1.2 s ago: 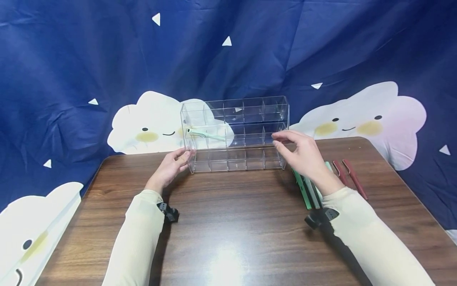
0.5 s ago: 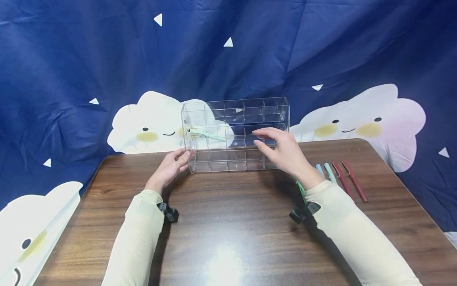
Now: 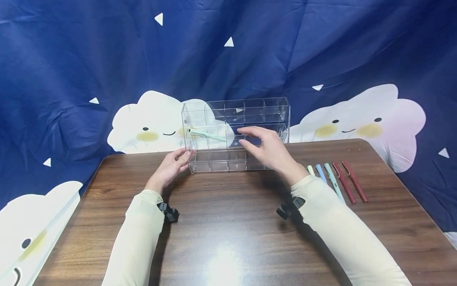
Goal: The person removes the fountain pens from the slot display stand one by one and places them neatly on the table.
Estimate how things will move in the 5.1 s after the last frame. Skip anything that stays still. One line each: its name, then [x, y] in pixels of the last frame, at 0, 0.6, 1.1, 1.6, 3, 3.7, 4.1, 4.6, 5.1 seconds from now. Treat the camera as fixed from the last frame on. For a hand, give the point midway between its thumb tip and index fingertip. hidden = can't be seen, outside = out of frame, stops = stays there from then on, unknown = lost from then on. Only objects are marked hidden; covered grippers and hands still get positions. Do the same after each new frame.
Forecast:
pale green fountain pen: [208, 136] [208, 136] [208, 136] [208, 136] [206, 133] [210, 127] [214, 122] [221, 122] [234, 124]
right hand: [244, 136] [231, 135] [219, 133] [212, 133] [208, 133] [211, 126] [215, 121] [224, 121] [238, 124]

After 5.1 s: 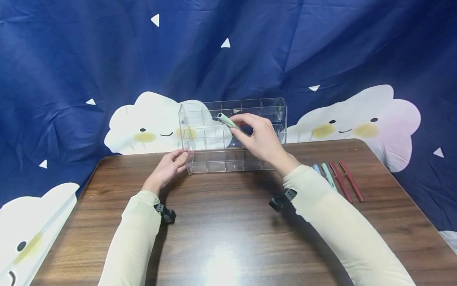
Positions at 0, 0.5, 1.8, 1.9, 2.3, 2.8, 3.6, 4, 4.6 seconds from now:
pale green fountain pen: [231, 125] [246, 127] [283, 140] [286, 142] [297, 146] [307, 151] [325, 158] [334, 163] [348, 165]
right hand: [235, 125] [250, 127] [287, 138] [290, 139] [300, 143] [310, 148] [327, 154] [337, 157] [351, 158]

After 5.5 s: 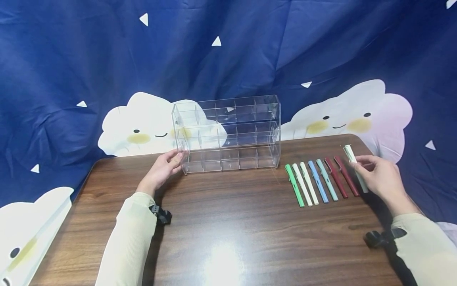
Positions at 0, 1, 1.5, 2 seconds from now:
right hand: [359, 161] [357, 166] [363, 159] [355, 151]

